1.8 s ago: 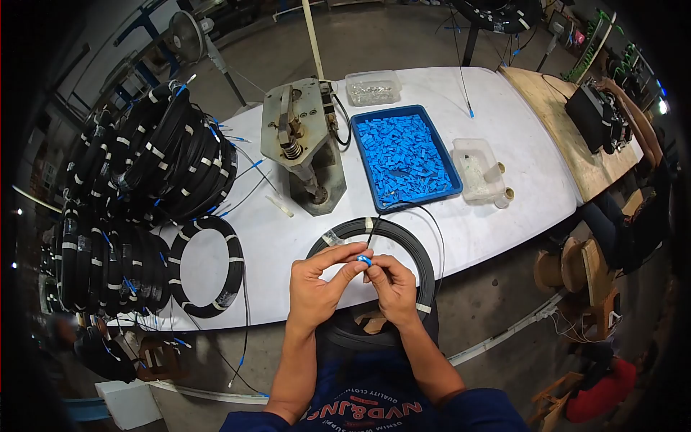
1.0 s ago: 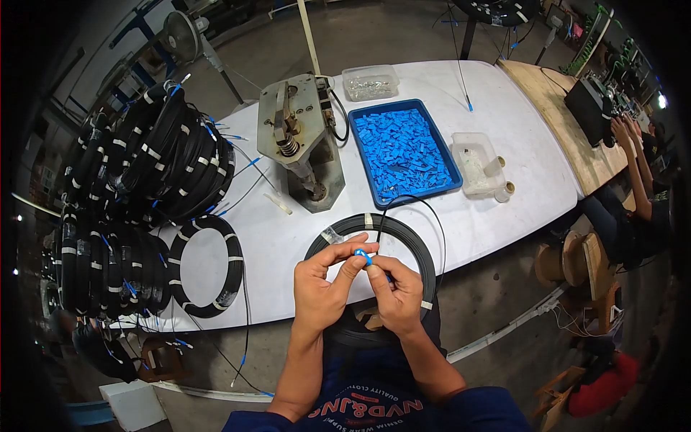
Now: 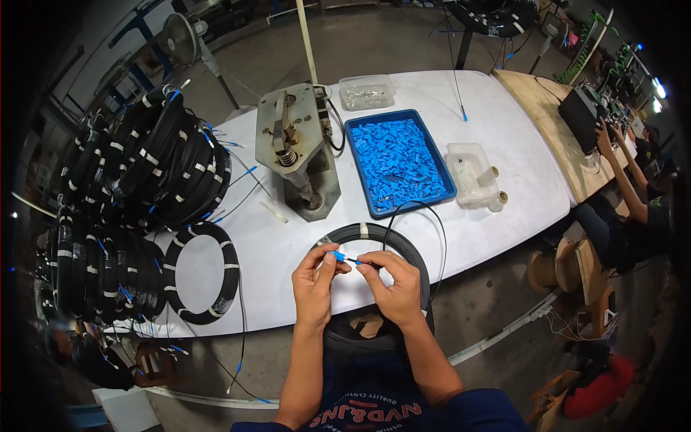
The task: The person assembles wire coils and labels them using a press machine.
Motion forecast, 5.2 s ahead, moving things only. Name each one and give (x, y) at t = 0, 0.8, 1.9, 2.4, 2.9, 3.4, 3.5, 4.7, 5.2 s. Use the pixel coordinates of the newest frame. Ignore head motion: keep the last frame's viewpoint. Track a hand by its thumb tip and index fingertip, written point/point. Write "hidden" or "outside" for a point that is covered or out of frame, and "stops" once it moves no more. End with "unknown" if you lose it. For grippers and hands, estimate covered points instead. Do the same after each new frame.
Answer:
black cable coil with white tape bands: (365, 284) (361, 282) (362, 285) (364, 285) (361, 284) (362, 284) (361, 283) (393, 272) (407, 251)
blue cable connector: (338, 256) (347, 265) (347, 264) (353, 263) (357, 270) (358, 269) (357, 269) (448, 242) (466, 215)
left hand: (329, 254)/(336, 248) (338, 261)/(344, 263) (344, 268)/(343, 251) (350, 267)/(349, 253) (357, 273)/(355, 263) (358, 274)/(357, 264) (358, 273)/(357, 262) (449, 250)/(453, 236) (467, 218)/(470, 219)
right hand: (362, 266)/(363, 257) (365, 270)/(364, 262) (359, 277)/(360, 269) (363, 277)/(367, 265) (372, 277)/(374, 268) (372, 277)/(374, 269) (371, 276)/(372, 270) (437, 259)/(443, 254) (463, 230)/(468, 230)

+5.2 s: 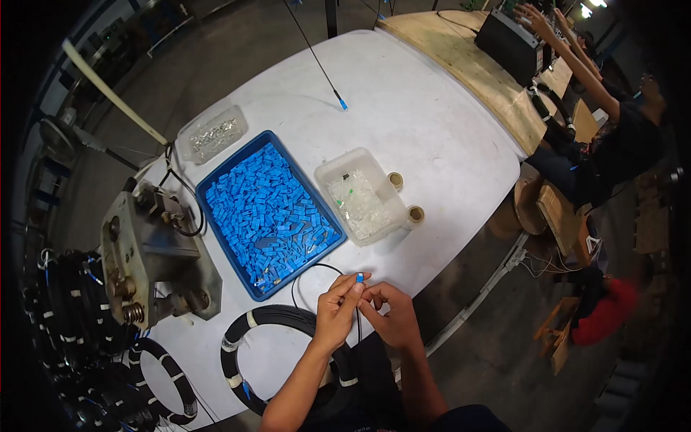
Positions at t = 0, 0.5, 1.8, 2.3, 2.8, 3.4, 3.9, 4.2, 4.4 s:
black cable coil with white tape bands: (288, 365) (294, 333) (294, 323) (291, 328) (289, 336) (287, 343) (288, 352) stops
blue cable connector: (360, 279) (357, 269) (357, 258) (353, 254) (350, 251) (350, 267) (342, 275) stops
left hand: (359, 286)/(367, 278) (356, 274)/(364, 269) (357, 265)/(361, 249) (354, 262)/(357, 250) (349, 260)/(350, 247) (345, 272)/(349, 257) (338, 286)/(339, 272) stops
right hand: (360, 301)/(367, 298) (382, 244)/(382, 236) (360, 224)/(359, 226) (357, 220)/(357, 223) (356, 221)/(356, 220) (357, 258)/(355, 245) (355, 274)/(351, 263) (354, 269)/(352, 261) (357, 267)/(355, 260)

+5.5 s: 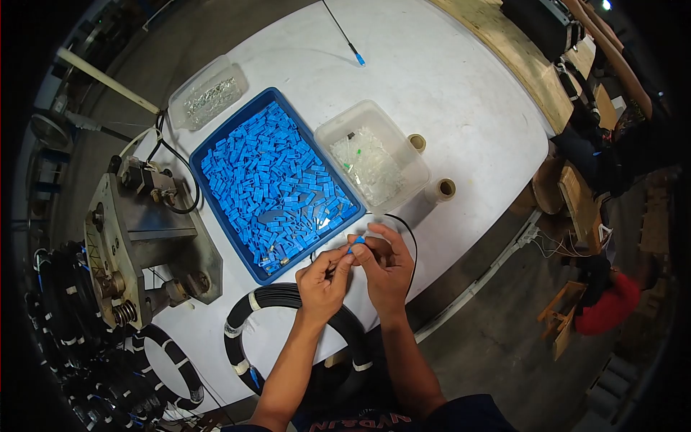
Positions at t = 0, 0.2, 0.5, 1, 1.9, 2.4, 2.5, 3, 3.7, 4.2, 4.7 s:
black cable coil with white tape bands: (297, 347) (297, 347) (296, 347) (296, 349) (281, 372) (285, 367) (287, 364) (288, 366) (289, 366) (287, 367) (283, 381)
blue cable connector: (357, 243) (357, 243) (357, 242) (356, 242) (191, 361) (192, 367) (199, 374) (198, 370) (229, 389) (227, 392) (196, 403)
left hand: (349, 257)/(347, 249) (348, 258)/(347, 250) (350, 257)/(348, 251) (349, 256)/(348, 248) (194, 368)/(208, 364) (196, 362)/(202, 357) (206, 359)/(214, 352) (213, 359)/(222, 351) (254, 377)/(222, 364) (257, 390)/(229, 372) (222, 393)/(216, 397)
right hand: (358, 248)/(368, 227) (356, 248)/(366, 231) (357, 247)/(363, 234) (358, 248)/(363, 238) (306, 315)/(327, 282) (307, 315)/(301, 298) (307, 315)/(301, 297) (313, 320)/(306, 303) (315, 324)/(312, 301) (317, 327)/(309, 303) (315, 340)/(303, 313)

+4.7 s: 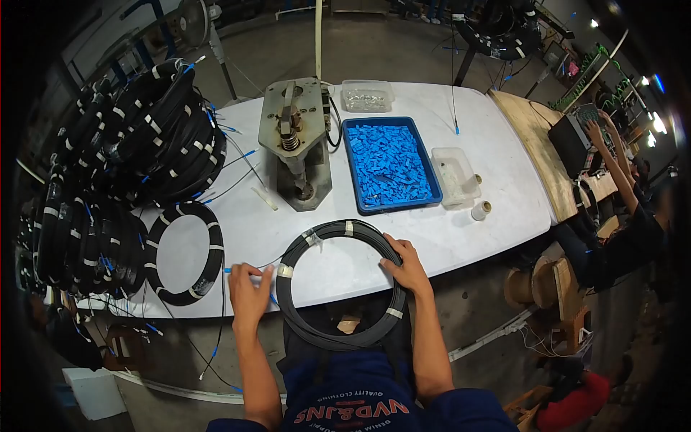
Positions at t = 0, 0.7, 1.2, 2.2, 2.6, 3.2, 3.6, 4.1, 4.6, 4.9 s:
black cable coil with white tape bands: (341, 284) (345, 283) (343, 282) (339, 278) (301, 231) (286, 207) (281, 210) stops
blue cable connector: (229, 270) hidden hidden hidden (254, 318) (232, 285) (222, 295) (221, 293) (226, 304) (227, 302)
left hand: (271, 272)/(257, 276) (297, 248)/(294, 240) (295, 248)/(293, 241) (292, 265)/(280, 252) (250, 250)/(233, 236) (231, 222)/(218, 202) (236, 170)/(242, 155) (226, 170)/(234, 159) (224, 176)/(230, 166) (226, 179)/(231, 169)
right hand: (383, 262)/(387, 236) (394, 246)/(388, 236) (390, 243)/(386, 235) (391, 269)/(398, 248) (362, 208)/(363, 176) (347, 192)/(350, 160) (349, 199)/(349, 164) (341, 194)/(347, 161) (336, 165)/(337, 156) (335, 166)/(338, 160)

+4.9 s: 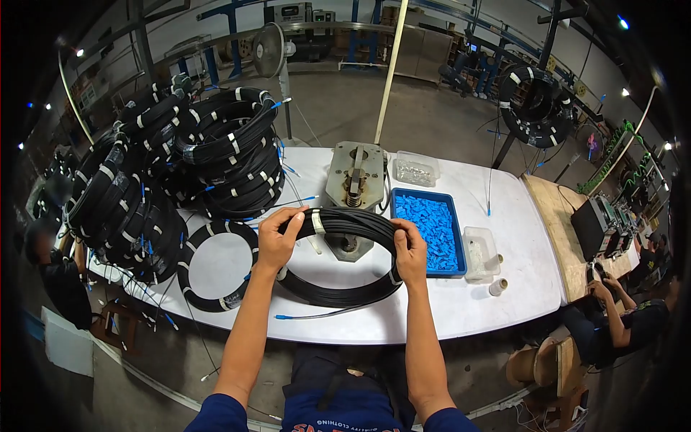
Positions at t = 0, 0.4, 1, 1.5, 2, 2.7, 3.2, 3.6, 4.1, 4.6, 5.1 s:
blue cable connector: (281, 316) (281, 314) (280, 316) (279, 314) (281, 315) (295, 322) stops
left hand: (301, 216)/(306, 209) (300, 219)/(306, 209) (320, 203)/(327, 196) (311, 200)/(317, 186) (289, 210)/(295, 199) (281, 214)/(286, 204) (283, 228)/(277, 209) (305, 249)/(295, 228) (321, 264)/(314, 250) (456, 313)/(459, 304) (487, 295)/(489, 279)
right hand: (392, 230)/(394, 225) (388, 231)/(392, 231) (388, 223)/(391, 220) (383, 213)/(385, 210) (386, 221)/(387, 220) (411, 223)/(405, 215) (416, 232)/(411, 222) (397, 250)/(418, 222) (418, 267)/(426, 253) (485, 306)/(486, 302) (497, 291)/(511, 287)

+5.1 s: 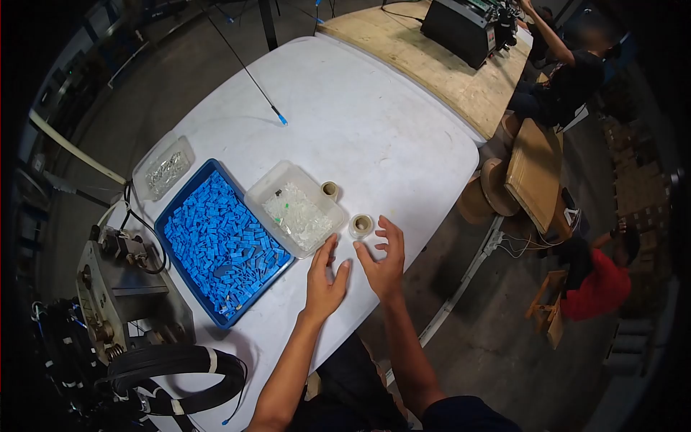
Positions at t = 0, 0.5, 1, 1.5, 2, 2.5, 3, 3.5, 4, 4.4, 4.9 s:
black cable coil with white tape bands: (177, 379) (177, 379) (177, 379) (177, 379) (171, 378) (184, 356) (182, 382) (187, 389) stops
blue cable connector: (226, 421) (226, 421) (226, 421) (226, 421) (226, 421) (226, 421) outside stops
roll of clear wrapping film: (362, 226) (354, 259) (269, 383) (228, 428) (179, 403) (158, 388) (171, 411) (171, 419) (173, 428) (172, 424) (171, 419)
left hand: (347, 264)/(334, 236) (339, 283)/(326, 257) (258, 401)/(251, 395) outside (131, 414)/(82, 389) (135, 386)/(113, 378) (147, 421)/(115, 415) outside/(127, 422) outside/(125, 430) outside/(132, 421) outside/(135, 420)
right hand: (360, 244)/(378, 221) (356, 273)/(362, 250) (272, 400)/(261, 370) (220, 427)/(225, 415) (164, 409)/(164, 401) (148, 392)/(147, 387) (158, 416)/(157, 408) (155, 426)/(156, 417) outside/(155, 423) (154, 428)/(155, 417) (155, 425)/(152, 409)

